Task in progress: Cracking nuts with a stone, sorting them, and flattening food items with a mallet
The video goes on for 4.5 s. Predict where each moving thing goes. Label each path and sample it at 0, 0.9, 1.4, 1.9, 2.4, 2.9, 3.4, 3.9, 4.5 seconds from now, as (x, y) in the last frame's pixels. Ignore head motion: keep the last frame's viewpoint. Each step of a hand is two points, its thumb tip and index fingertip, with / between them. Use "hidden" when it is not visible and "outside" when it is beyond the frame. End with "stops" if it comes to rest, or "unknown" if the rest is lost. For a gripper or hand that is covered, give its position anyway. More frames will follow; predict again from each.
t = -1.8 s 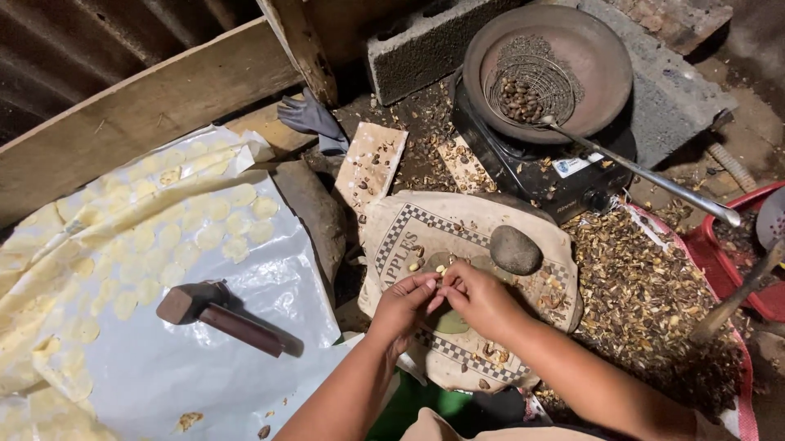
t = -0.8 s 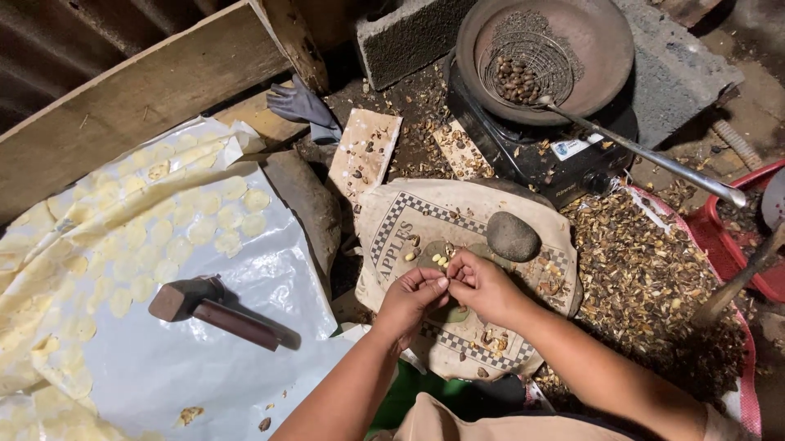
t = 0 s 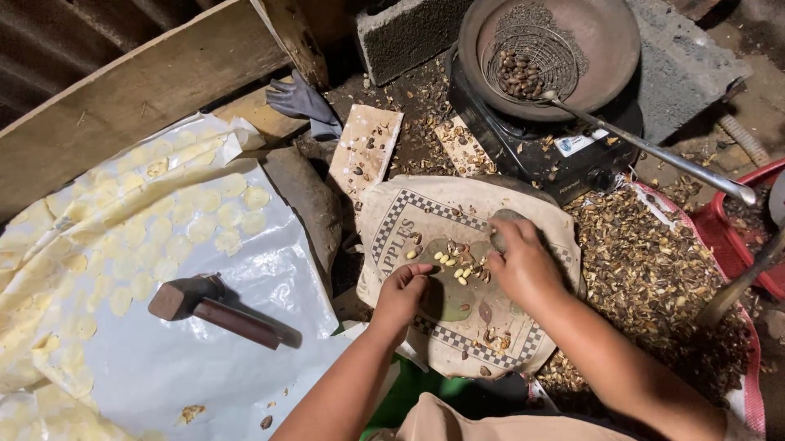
handful of pale shelled kernels: (451, 263) (451, 263) (446, 263) (467, 258) (458, 272) (433, 271) (412, 292) (405, 284) (405, 297)
left hand: (423, 280)/(427, 269) (430, 281)/(435, 300) (452, 326)/(446, 334) (419, 262)/(410, 252) (430, 268)/(429, 269) (411, 267)/(415, 267) (408, 270)/(425, 273) (399, 271)/(418, 254) (404, 275)/(422, 269)
right hand: (488, 255)/(488, 224) (476, 272)/(464, 261) (441, 270)/(439, 267) (467, 265)/(462, 258) (456, 277)/(457, 269) (433, 260)/(434, 258) (440, 258)/(436, 256) (442, 280)/(437, 265) (454, 263)/(449, 252)

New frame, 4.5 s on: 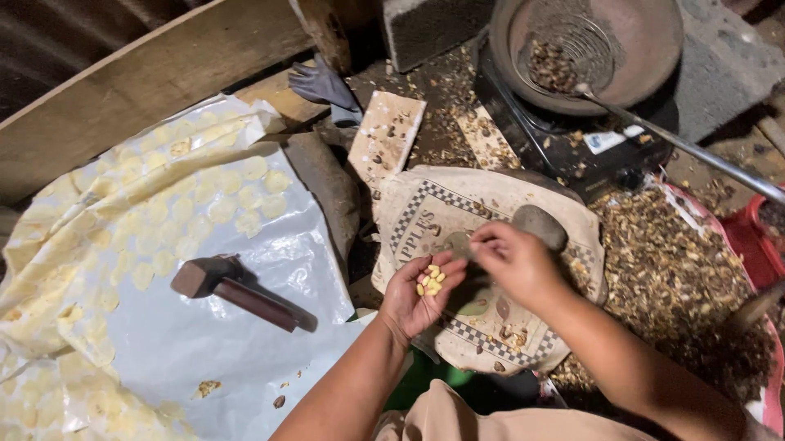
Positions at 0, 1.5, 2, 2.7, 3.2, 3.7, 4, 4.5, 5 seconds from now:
mallet with dark wooden handle: (228, 289) (265, 278) (213, 243) (173, 226) (77, 226) (174, 234) (186, 243) (160, 230) (183, 254)
handful of pale shelled kernels: (430, 281) hidden (123, 284) (123, 284) (123, 284) hidden hidden hidden hidden
left hand: (427, 259)/(446, 254) (150, 261)/(146, 255) (178, 248)/(181, 249) (156, 265)/(147, 259) (198, 246)/(186, 232) (164, 278)/(141, 264) (171, 285)/(170, 280) (193, 269)/(184, 271) (158, 276)/(157, 270)
right hand: (482, 250)/(478, 239) (268, 294)/(284, 284) (224, 261)/(247, 254) (174, 242)/(206, 220) (105, 231)/(134, 270) (176, 250)/(210, 231) (192, 258)/(218, 238) (161, 249)/(202, 225) (189, 268)/(220, 247)

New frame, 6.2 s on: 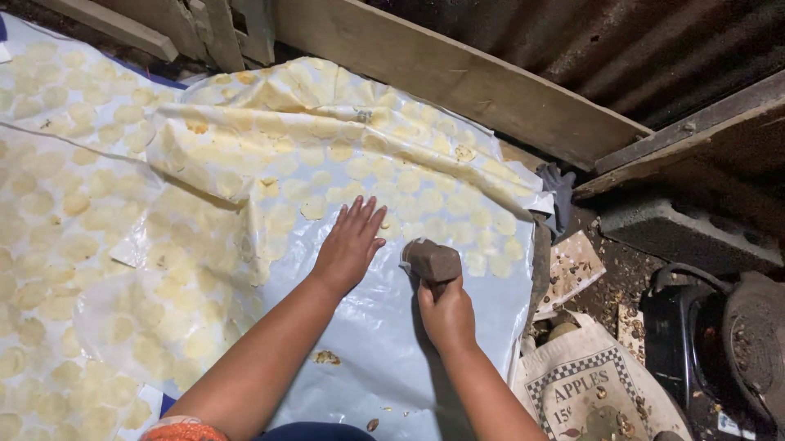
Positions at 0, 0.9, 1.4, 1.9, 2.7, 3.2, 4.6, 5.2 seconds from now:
mallet with dark wooden handle: (434, 272) (436, 269) (458, 241) (468, 252) (453, 236) (427, 250) (391, 256) (378, 256)
left hand: (385, 239)/(385, 207) (370, 243)/(374, 235) (371, 242)/(368, 236) (388, 256)/(395, 250) (384, 253)/(393, 234) (363, 248)/(366, 243) (332, 264)/(343, 248) (327, 250)/(337, 226)
right hand: (427, 286)/(453, 276) (428, 281)/(445, 278) (446, 247)/(463, 242) (440, 268)/(454, 257) (439, 249)/(454, 262) (419, 262)/(438, 257) (384, 270)/(407, 257) (379, 277)/(405, 260)

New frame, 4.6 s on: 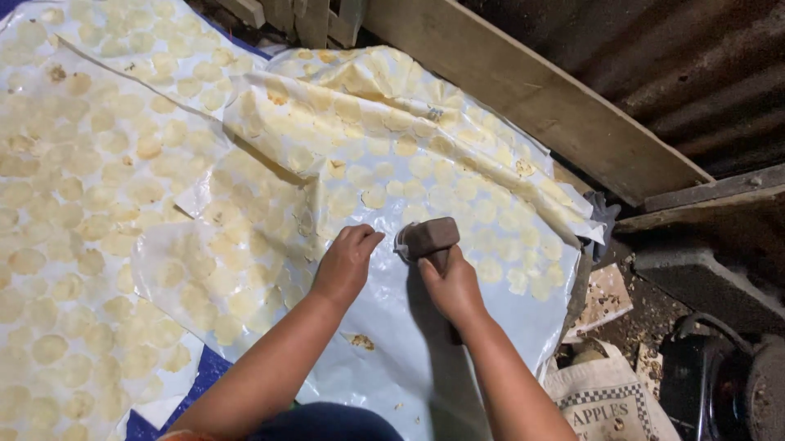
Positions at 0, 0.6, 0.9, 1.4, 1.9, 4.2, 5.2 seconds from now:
mallet with dark wooden handle: (433, 251) (417, 249) (449, 227) (421, 244) (470, 330) (639, 419) (639, 419)
left hand: (369, 248)/(383, 235) (367, 234)/(382, 213) (369, 231)/(385, 213) (370, 228)/(386, 214) (358, 187)/(367, 182) unknown
right hand: (422, 264)/(443, 255) (414, 269)/(439, 257) (436, 242)/(459, 239) (411, 261)/(439, 250) (445, 351)/(465, 334) outside outside

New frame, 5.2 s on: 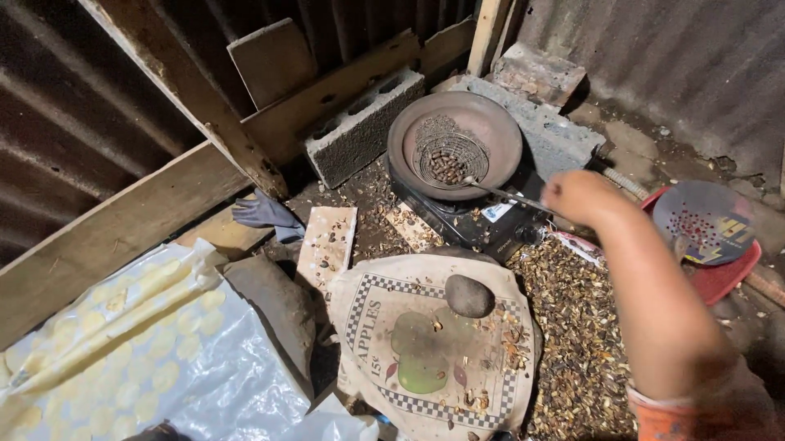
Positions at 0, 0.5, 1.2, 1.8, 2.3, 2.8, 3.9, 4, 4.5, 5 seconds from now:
round grey stone: (469, 295) (469, 295) (469, 295) (470, 290) (447, 326) (442, 334) (420, 328) (420, 337) (419, 324) (414, 325)
handful of brown roasted nuts: hidden (432, 153) (409, 223) (371, 333) (373, 344) (340, 352) (330, 351) (330, 352) (329, 359) (329, 359)
right hand: (544, 206)/(547, 206) (439, 168)/(453, 157) (446, 174)/(437, 170) (460, 289)/(464, 268) (453, 337)/(447, 310) (439, 343)/(436, 316) (413, 344)/(406, 319) (419, 346)/(410, 322) (416, 335)/(413, 309) (417, 340)/(408, 315)

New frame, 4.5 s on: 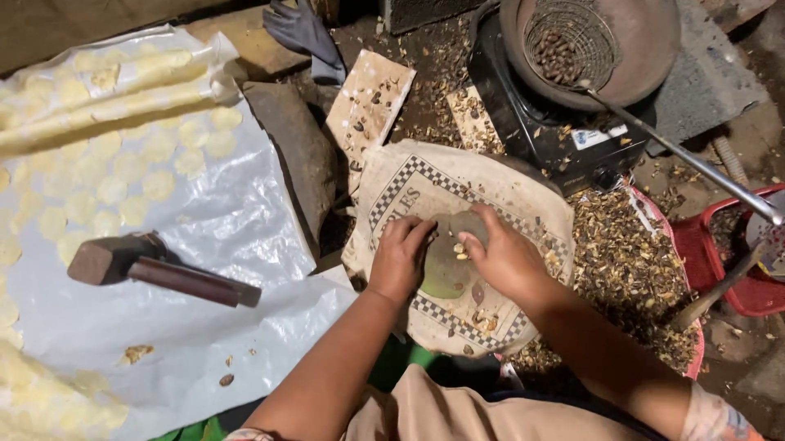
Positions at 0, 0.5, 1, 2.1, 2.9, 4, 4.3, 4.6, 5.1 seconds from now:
round grey stone: (467, 232) (463, 231) (459, 224) (452, 227) (460, 253) (517, 232) (527, 244) stops
left hand: (431, 240)/(433, 224) (440, 237)/(433, 226) (422, 230)/(428, 207) (413, 251)/(398, 216) (421, 277)/(410, 234) (398, 420)/(394, 425) (384, 378)/(386, 364) (390, 356)/(392, 350) (421, 250)/(421, 230)
right hand: (464, 242)/(468, 213) (463, 247)/(462, 218) (454, 239)/(459, 212) (445, 240)/(443, 206) (454, 270)/(452, 239) (507, 269)/(504, 228) (487, 266)/(496, 264) (470, 275)/(475, 272) (462, 271)/(470, 263)

